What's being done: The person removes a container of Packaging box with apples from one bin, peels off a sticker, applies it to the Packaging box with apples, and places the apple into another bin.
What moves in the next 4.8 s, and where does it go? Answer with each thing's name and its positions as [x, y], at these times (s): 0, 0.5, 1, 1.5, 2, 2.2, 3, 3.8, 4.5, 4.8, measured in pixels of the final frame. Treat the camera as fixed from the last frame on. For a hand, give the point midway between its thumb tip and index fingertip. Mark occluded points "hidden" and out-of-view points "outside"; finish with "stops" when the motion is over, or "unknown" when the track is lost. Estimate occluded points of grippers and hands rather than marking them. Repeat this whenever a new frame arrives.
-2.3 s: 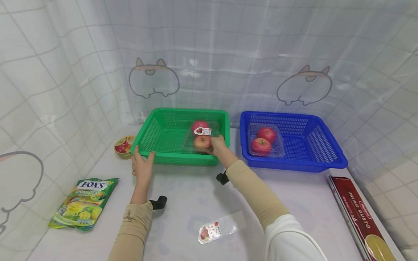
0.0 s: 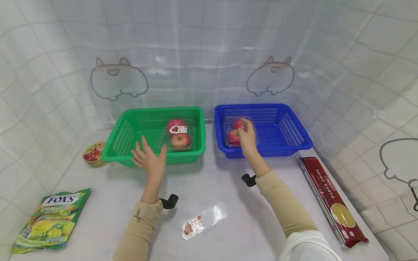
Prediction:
clear plastic box with two apples: [238, 132] [238, 132] [238, 132] [238, 132] [240, 132] [239, 132] [242, 125] [233, 122] [221, 130] [221, 133]
left hand: [146, 140] [182, 133] [213, 136] [219, 140] [219, 142] [219, 142] [219, 142] [215, 129] [199, 133] [195, 133]
right hand: [235, 123] [248, 121] [252, 124] [249, 126] [247, 130] [246, 130] [253, 124] [244, 123] [248, 120] [245, 118]

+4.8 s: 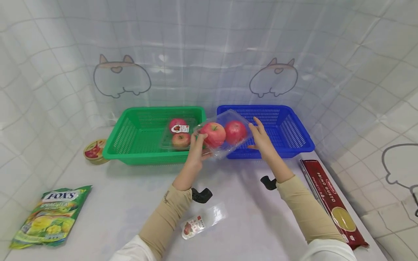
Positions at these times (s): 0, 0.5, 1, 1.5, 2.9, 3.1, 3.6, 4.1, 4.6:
clear plastic box with two apples: [223, 134] [223, 139] [218, 144] [214, 157] [211, 177] stops
left hand: [198, 133] [193, 135] [186, 136] [181, 149] [182, 172] [181, 172] [175, 197] [190, 229] [199, 223]
right hand: [248, 120] [243, 128] [240, 138] [235, 149] [227, 172] [228, 172] [230, 168] [220, 171] [195, 215]

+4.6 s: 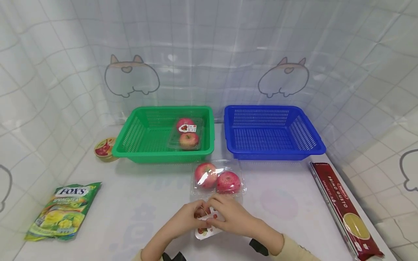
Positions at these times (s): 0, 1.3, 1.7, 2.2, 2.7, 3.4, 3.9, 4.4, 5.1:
fruit label sticker: [206, 227] hidden hidden [208, 209] [216, 193] [214, 212] [211, 213] [216, 186] [217, 176]
clear sticker backing strip: [209, 226] [205, 245] [211, 249] [219, 225] [222, 206] [213, 216] [214, 219] stops
left hand: [205, 223] [196, 242] [189, 241] [199, 213] [201, 177] [205, 195] [189, 212] [190, 188] [208, 179]
right hand: [201, 216] [201, 220] [199, 219] [200, 201] [210, 185] [205, 208] [205, 211] [213, 184] [216, 177]

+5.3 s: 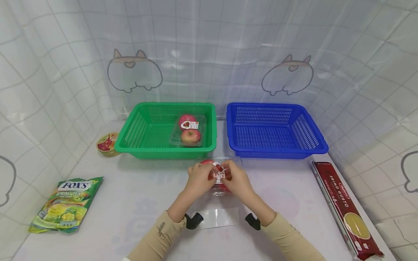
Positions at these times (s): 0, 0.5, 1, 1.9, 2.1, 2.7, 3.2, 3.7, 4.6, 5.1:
clear plastic box with two apples: [218, 177] [218, 177] [218, 177] [218, 178] [218, 178] [220, 181] [226, 176] [224, 170] [165, 126] [150, 120]
fruit label sticker: [219, 173] [220, 173] [219, 175] [219, 174] [219, 174] [222, 175] [231, 170] [227, 160] [171, 119] [155, 115]
left hand: [210, 178] [213, 179] [210, 172] [195, 166] [196, 166] [190, 163] [195, 166] [197, 167] [134, 133] [108, 146]
right hand: [216, 174] [216, 178] [218, 175] [232, 167] [232, 168] [235, 166] [243, 150] [243, 138] [179, 130] [160, 124]

